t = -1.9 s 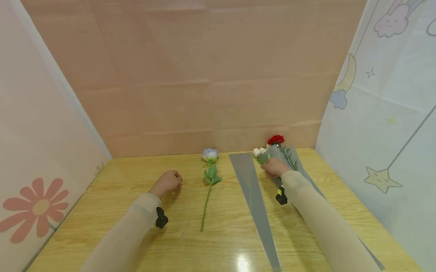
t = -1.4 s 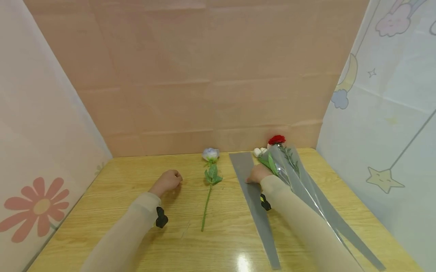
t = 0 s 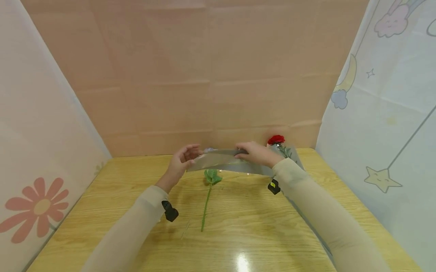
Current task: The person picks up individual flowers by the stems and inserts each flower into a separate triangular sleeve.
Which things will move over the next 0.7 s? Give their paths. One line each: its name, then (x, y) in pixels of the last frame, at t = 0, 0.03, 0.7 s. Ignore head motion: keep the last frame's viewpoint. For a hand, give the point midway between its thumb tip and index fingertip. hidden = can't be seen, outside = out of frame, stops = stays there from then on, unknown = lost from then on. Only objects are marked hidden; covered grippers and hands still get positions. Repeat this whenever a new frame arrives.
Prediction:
translucent gray triangular sleeve: (233, 161) (233, 161) (226, 168)
left hand: (201, 152) (202, 154) (192, 160)
right hand: (240, 158) (240, 158) (264, 168)

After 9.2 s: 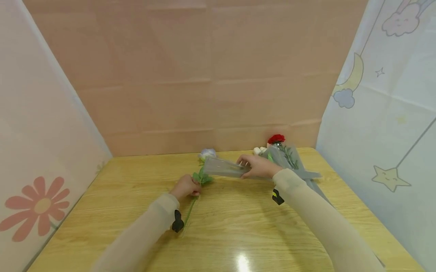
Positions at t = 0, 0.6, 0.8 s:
pale blue-white rose: (199, 183) (191, 149) (167, 127)
left hand: (202, 193) (194, 155) (179, 136)

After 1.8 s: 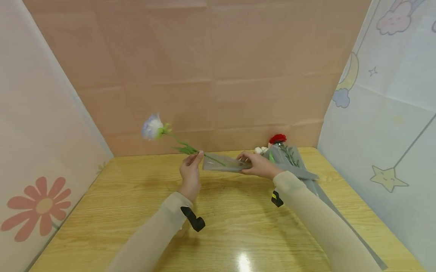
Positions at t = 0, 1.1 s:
pale blue-white rose: (189, 147) (204, 153)
left hand: (202, 155) (217, 158)

